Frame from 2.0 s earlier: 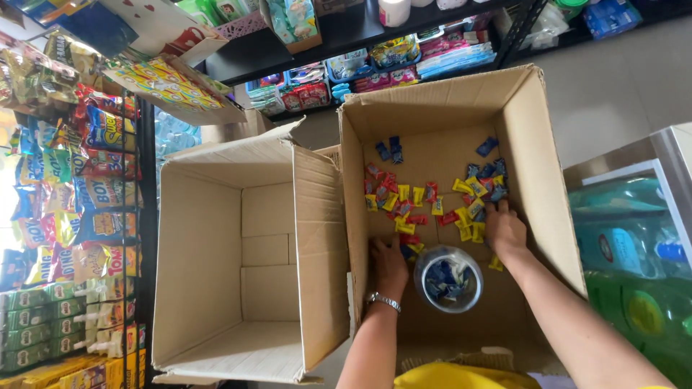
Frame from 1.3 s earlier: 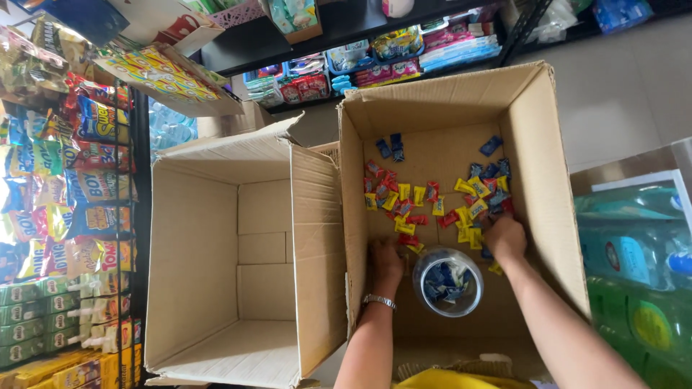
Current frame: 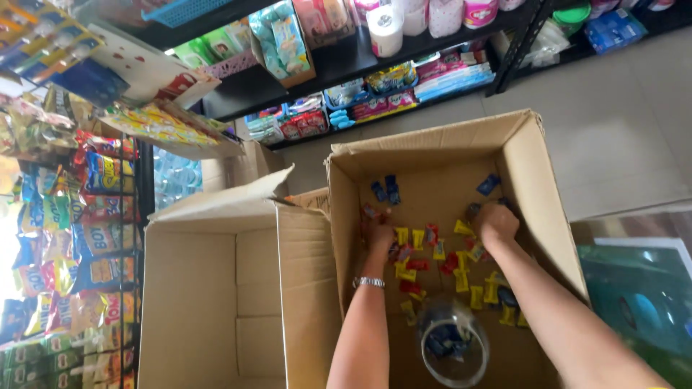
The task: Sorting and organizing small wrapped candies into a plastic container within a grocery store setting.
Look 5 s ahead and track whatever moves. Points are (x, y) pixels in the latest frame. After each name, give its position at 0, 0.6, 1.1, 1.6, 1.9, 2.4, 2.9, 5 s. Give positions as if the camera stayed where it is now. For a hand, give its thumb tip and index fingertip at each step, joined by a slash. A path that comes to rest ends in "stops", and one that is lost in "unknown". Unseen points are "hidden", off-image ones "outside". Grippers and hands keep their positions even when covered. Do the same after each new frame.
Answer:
handful of blue wrapped candies: (381, 219) (388, 179) (410, 180) (383, 190) (375, 200) (413, 329) outside outside
small bunch of blue wrapped candies: (476, 212) (481, 209) (486, 180) (468, 164) (464, 200) (450, 313) (496, 364) hidden
left hand: (390, 210)/(384, 215) (395, 173)/(372, 176) (419, 189)/(407, 189) (390, 188)/(388, 193) (380, 198)/(391, 208) (416, 355)/(408, 353) (444, 380)/outside (400, 346)/(410, 346)
right hand: (479, 213)/(485, 218) (486, 191)/(473, 199) (495, 186)/(504, 177) (456, 163)/(483, 160) (454, 194)/(459, 190) (443, 294)/(433, 293) (478, 348)/(475, 343) unknown

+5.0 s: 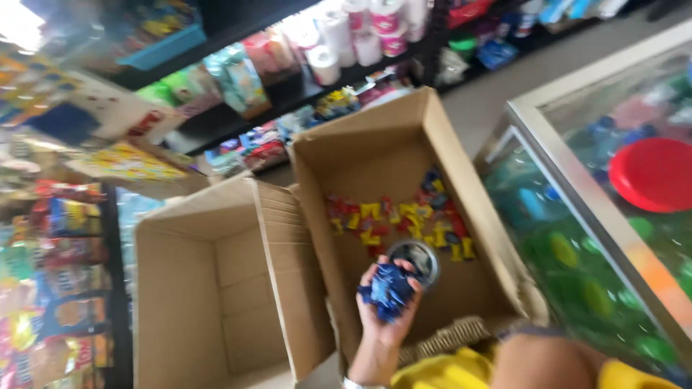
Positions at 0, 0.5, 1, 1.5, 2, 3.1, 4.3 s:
handful of blue wrapped candies: (388, 290) (382, 289) (380, 293) (388, 294) (401, 296) (402, 295) (419, 302)
left hand: (375, 260)/(382, 255) (371, 268)/(380, 258) (365, 273)/(373, 262) (376, 274)/(385, 263) (392, 272)/(404, 263) (391, 274)/(404, 264) (412, 275)/(426, 279)

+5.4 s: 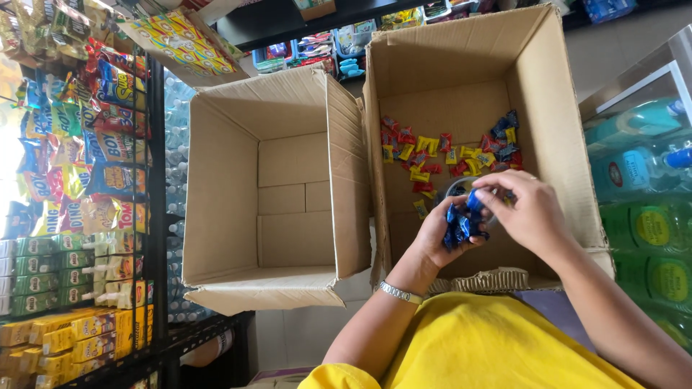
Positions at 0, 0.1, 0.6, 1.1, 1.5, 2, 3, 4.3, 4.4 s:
handful of blue wrapped candies: (462, 223) (460, 222) (447, 220) (440, 209) (447, 206) (454, 200) (453, 208) (440, 208) (441, 208)
left hand: (461, 196)/(477, 203) (459, 197)/(474, 201) (445, 194)/(464, 191) (433, 181)/(450, 179) (446, 182)/(453, 192) (449, 182)/(458, 190) (445, 188)/(467, 171) (437, 182)/(460, 164) (438, 182)/(461, 164)
right hand: (478, 194)/(478, 185) (488, 187)/(487, 176) (492, 192)/(495, 185) (446, 241)/(450, 218) (458, 226)/(453, 210) (462, 219)/(463, 210) (482, 192)/(484, 181) (470, 204)/(476, 186) (465, 210)/(469, 189)

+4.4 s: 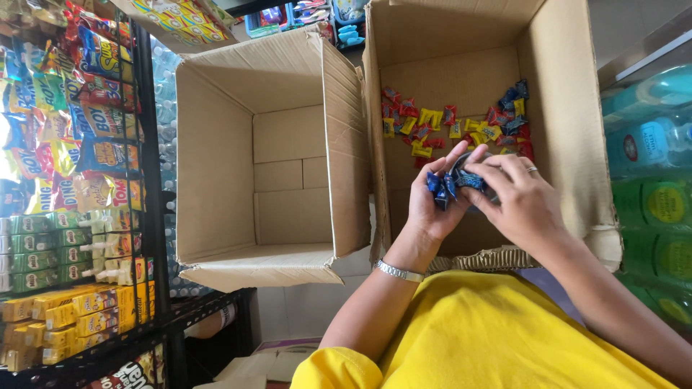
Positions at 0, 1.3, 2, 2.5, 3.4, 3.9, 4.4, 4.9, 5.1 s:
handful of blue wrapped candies: (443, 187) (440, 186) (425, 184) (456, 189) (467, 169) (501, 159) (463, 182) stops
left hand: (441, 160)/(466, 140) (439, 157)/(466, 134) (429, 156)/(452, 135) (453, 160)/(467, 140) (443, 161)/(470, 146) (438, 155)/(473, 141) (355, 103)/(379, 72) (511, 96)/(511, 91) (503, 92)/(504, 87)
right hand: (469, 189)/(473, 166) (451, 200)/(454, 179) (514, 164)/(520, 152) (453, 199)/(459, 177) (480, 172)/(494, 151) (488, 157)/(490, 145) outside (518, 169)/(521, 167) (520, 166)/(526, 167)

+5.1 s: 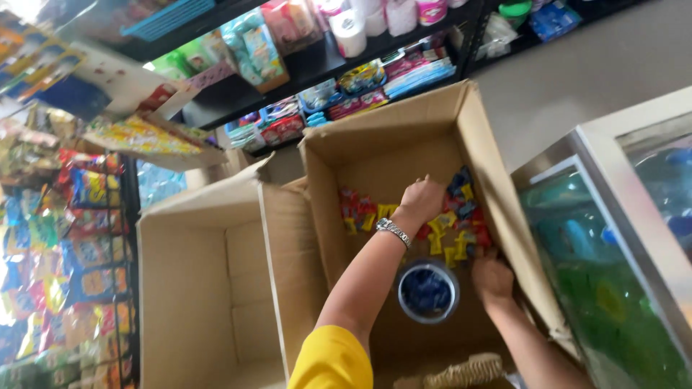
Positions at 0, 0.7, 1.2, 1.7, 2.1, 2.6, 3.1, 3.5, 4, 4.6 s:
handful of blue wrapped candies: (460, 182) (457, 176) (451, 187) (445, 198) (439, 208) (419, 208) (392, 209) (355, 272) (372, 323) (370, 336)
small bunch of blue wrapped candies: hidden (475, 247) (466, 247) (458, 247) (451, 247) (456, 293) (459, 284) (463, 276) (468, 262) (449, 284)
left hand: (440, 194)/(441, 188) (452, 194)/(459, 178) (452, 177)/(441, 178) (455, 178)/(452, 179) (452, 196)/(451, 201) (451, 216)/(449, 215) (393, 197)/(402, 202) (347, 252)/(365, 261) (371, 308)/(375, 320) (378, 318)/(384, 319)
right hand: (480, 250)/(488, 249) (482, 241)/(472, 237) (453, 218)/(462, 223) (452, 204)/(465, 204) (456, 232)/(445, 232) (453, 272)/(447, 277) (467, 265)/(466, 253) (461, 269)/(461, 261) (461, 263)/(473, 255) (437, 278)/(449, 281)

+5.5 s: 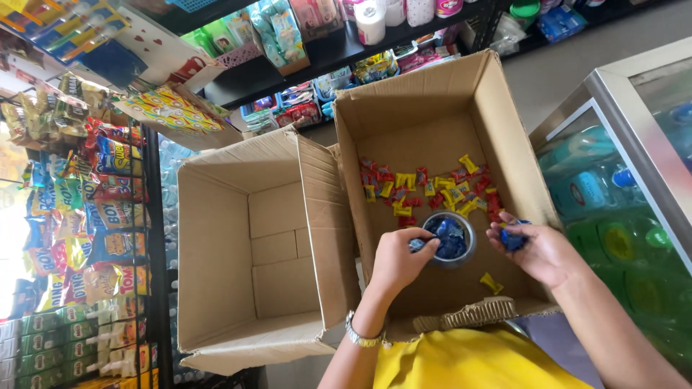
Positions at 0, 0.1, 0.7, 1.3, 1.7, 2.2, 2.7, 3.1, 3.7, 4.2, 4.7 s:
handful of blue wrapped candies: (418, 245) (422, 246) (437, 247) (438, 247) (445, 247) (433, 241) (433, 244) (436, 233) (412, 240) (420, 232) hidden
small bunch of blue wrapped candies: (512, 237) (516, 236) (509, 243) (499, 246) (501, 249) (505, 249) (507, 249) (514, 241) (458, 234) (515, 188) (545, 238)
left hand: (436, 239)/(430, 237) (439, 242)/(432, 237) (440, 241)/(444, 238) (443, 245)/(448, 231) (452, 243)/(449, 227) (445, 240)/(453, 223) (451, 249)/(440, 248) (442, 230)/(442, 226) (416, 247)/(413, 232) (417, 233)/(417, 223) (453, 227)/(456, 228)
right hand: (510, 225)/(500, 218) (512, 227)/(502, 218) (507, 238)/(493, 234) (496, 240)/(481, 235) (499, 243)/(484, 237) (504, 243)/(489, 236) (505, 243)/(489, 236) (512, 232)/(503, 233) (460, 236)/(451, 231) (494, 189)/(480, 201) (546, 222)/(523, 220)

